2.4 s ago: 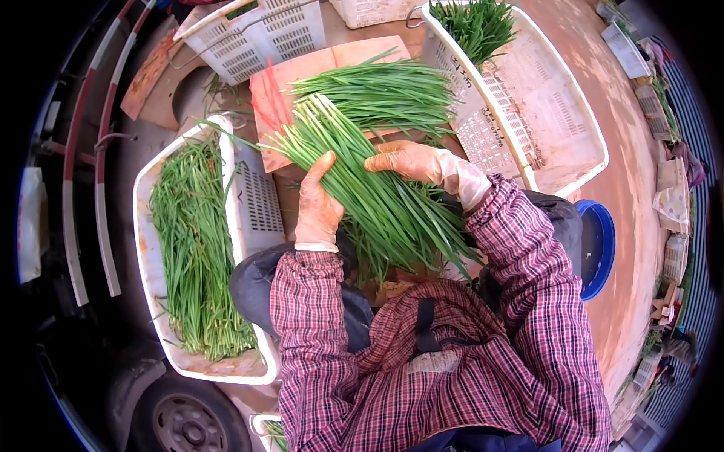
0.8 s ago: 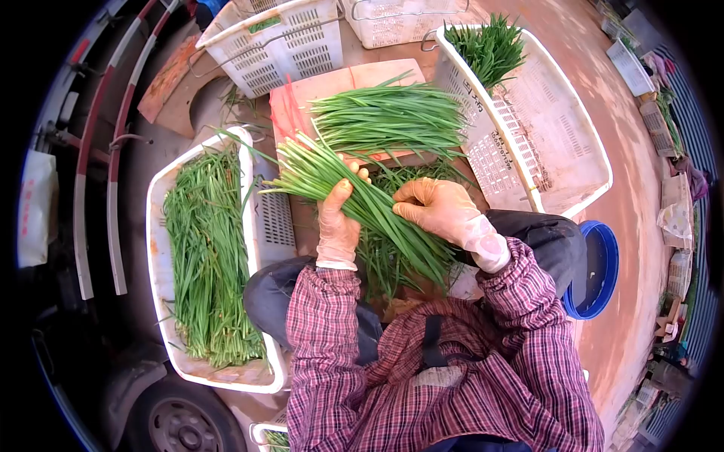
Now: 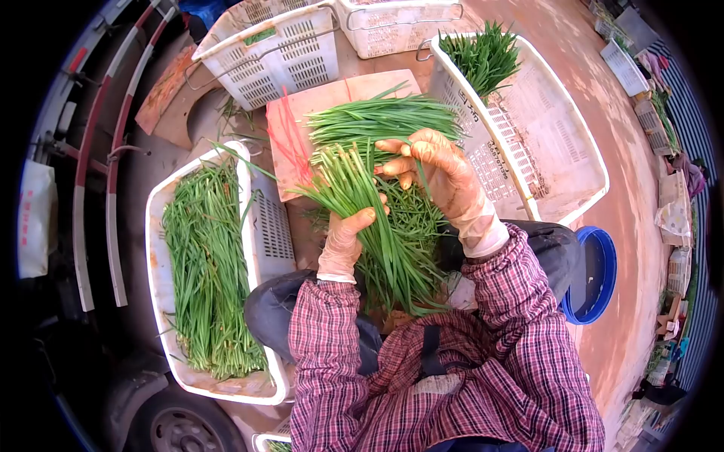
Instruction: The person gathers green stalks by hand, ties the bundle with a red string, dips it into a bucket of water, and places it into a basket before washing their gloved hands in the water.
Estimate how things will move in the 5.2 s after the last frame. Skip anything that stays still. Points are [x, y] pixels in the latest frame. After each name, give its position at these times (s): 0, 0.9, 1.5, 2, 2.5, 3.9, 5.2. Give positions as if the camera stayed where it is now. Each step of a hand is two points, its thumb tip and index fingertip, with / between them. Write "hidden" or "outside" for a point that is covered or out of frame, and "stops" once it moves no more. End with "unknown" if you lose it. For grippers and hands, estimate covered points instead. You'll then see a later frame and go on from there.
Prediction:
bunch of green stalks: [371, 224] [377, 220] [378, 221] [388, 229] [383, 226] [340, 232] [354, 218]
left hand: [369, 211]/[367, 184] [385, 210]/[379, 181] [383, 206]/[379, 191] [395, 219]/[397, 197] [384, 215]/[386, 188] [275, 225]/[269, 189] [330, 195]/[325, 178]
right hand: [420, 144]/[406, 151] [375, 181]/[386, 125] [481, 70]/[467, 63] [356, 145]/[340, 136] [407, 152]/[397, 152] [458, 185]/[449, 176] [406, 204]/[417, 153]

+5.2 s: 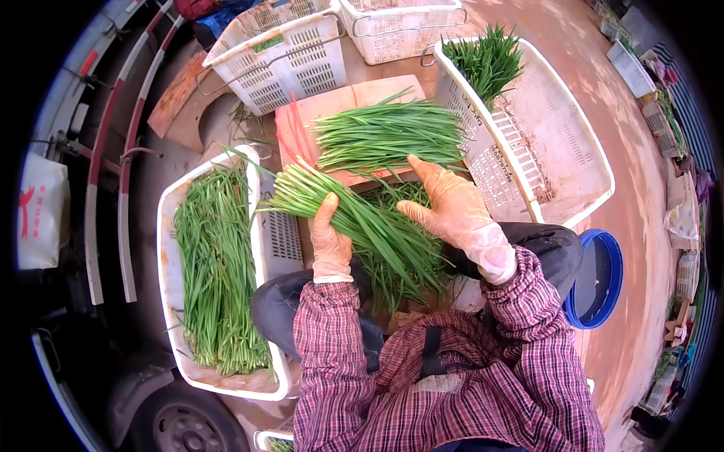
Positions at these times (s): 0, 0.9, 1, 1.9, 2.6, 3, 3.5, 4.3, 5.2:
bunch of green stalks: [356, 220] [356, 136] [359, 136] [359, 134] [367, 138] [371, 138] [371, 138] [371, 137] hidden
left hand: [333, 198]/[329, 182] [335, 155]/[343, 157] [344, 158]/[354, 169] [352, 141]/[373, 155] [361, 178]/[371, 189] [357, 180]/[363, 184] [344, 172]/[347, 176] [344, 171]/[346, 170] [363, 173]/[370, 177]
right hand: [405, 207]/[416, 157] [367, 143]/[355, 111] [368, 144]/[358, 110] [360, 152]/[354, 117] [371, 147]/[357, 112] stops

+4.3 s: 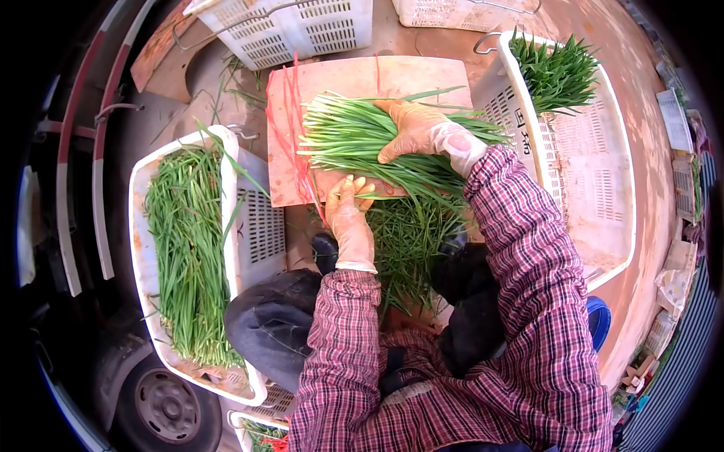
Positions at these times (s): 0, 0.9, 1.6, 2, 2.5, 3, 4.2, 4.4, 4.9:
left hand: [346, 180]/[349, 177] [371, 186]/[379, 189] [294, 218]/[307, 217] [316, 163]/[329, 162] [304, 176]/[316, 171] [270, 247]/[285, 240] [363, 202]/[357, 206] [372, 199]/[366, 202] [420, 204]/[420, 189]

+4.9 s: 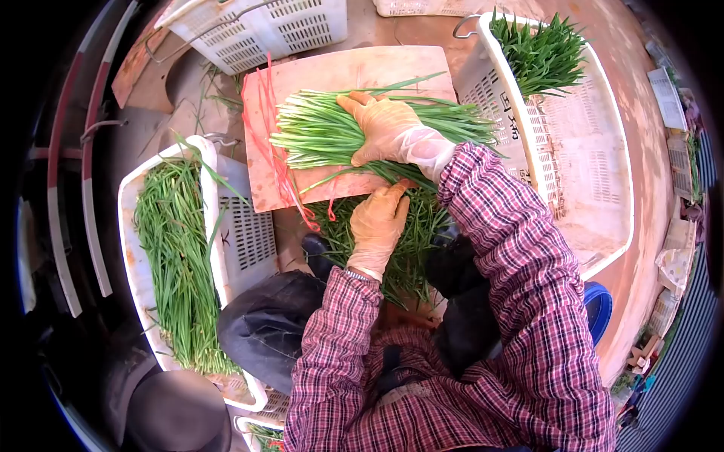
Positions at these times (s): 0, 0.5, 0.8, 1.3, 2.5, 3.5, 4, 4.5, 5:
red tying string: [333, 201] [333, 201] [333, 201] [333, 201] [322, 188] [308, 110] [314, 153] [324, 90] [350, 58]
left hand: [405, 199]/[403, 184] [408, 192]/[408, 184] [407, 192]/[402, 190] [409, 188]/[406, 186] [354, 205]/[354, 204] [339, 154]/[326, 148] [346, 190]/[341, 185] [350, 132]/[346, 134] [346, 123]/[343, 126]
right hand: [363, 159]/[345, 97] [363, 159]/[345, 97] [363, 158]/[344, 97] [362, 158]/[345, 98] [338, 88]/[356, 77] [354, 89]/[362, 85] [360, 92]/[361, 89] [348, 93]/[351, 95] [365, 103]/[358, 95]

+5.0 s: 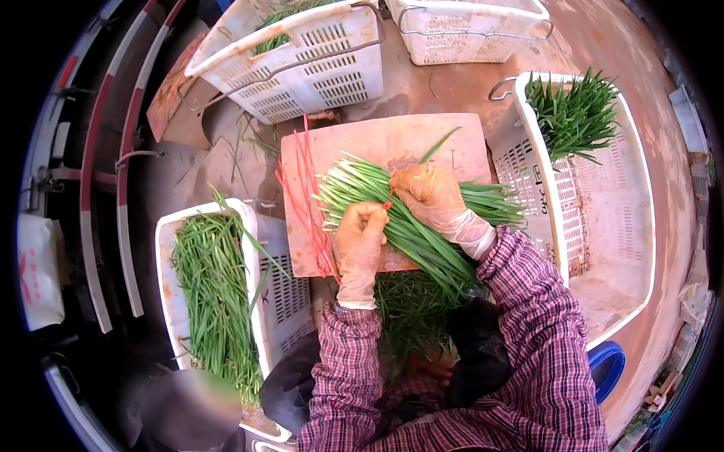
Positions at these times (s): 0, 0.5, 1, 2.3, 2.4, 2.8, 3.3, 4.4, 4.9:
bunch of green stalks: [413, 215] [414, 216] [414, 218] [420, 213] [425, 214] [443, 241] [459, 252] [436, 225] [410, 194]
red tying string: [389, 201] [391, 197] [390, 197] [399, 179] [398, 190] [391, 258] [410, 277] [399, 302] hidden
left hand: [383, 211]/[380, 212] [387, 206]/[383, 207] [386, 203]/[384, 205] [392, 180]/[387, 172] [392, 192]/[388, 181] [386, 257]/[374, 235] [403, 282]/[374, 232] [424, 300]/[414, 253] [417, 271]/[401, 226]
right hand: [401, 190]/[395, 183] [401, 195]/[395, 186] [401, 194]/[396, 187] [404, 178]/[404, 178] [403, 170]/[402, 172] [398, 242]/[401, 240] [416, 294]/[416, 292] [428, 288]/[425, 247] [412, 274]/[419, 226]

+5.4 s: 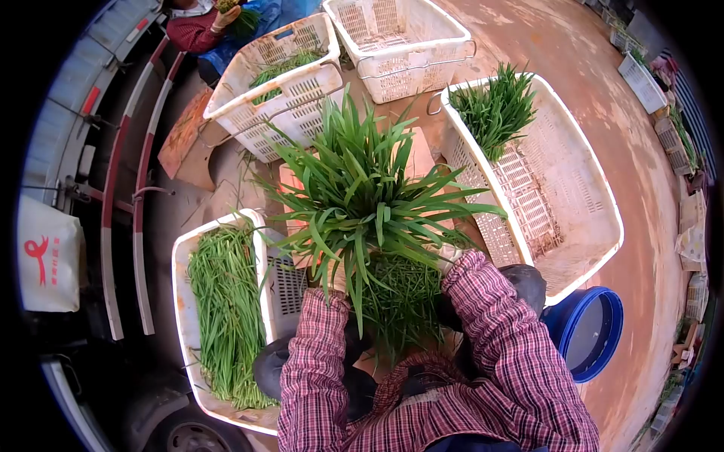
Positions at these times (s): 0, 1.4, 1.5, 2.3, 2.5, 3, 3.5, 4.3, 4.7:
bunch of green stalks: [368, 203] [386, 208] [387, 207] [397, 199] [398, 200] [398, 204] [401, 212] [357, 253] [358, 266]
red tying string: hidden [366, 235] [364, 234] [387, 247] [393, 246] [391, 250] [384, 250] [383, 298] [387, 314]
left hand: [335, 236]/[345, 226] [350, 235]/[332, 219] [363, 244]/[336, 224] [385, 248]/[357, 220] [391, 254]/[358, 222] [394, 252]/[358, 222] [388, 253]/[367, 232] [353, 275]/[361, 257] [357, 292]/[367, 272]
right hand: [383, 243]/[384, 220] [387, 252]/[382, 244] [387, 248]/[384, 240] [386, 227]/[394, 223] [397, 208]/[410, 206] [429, 314]/[439, 309] [393, 239]/[399, 242] [403, 257]/[407, 235] [387, 247]/[387, 241]

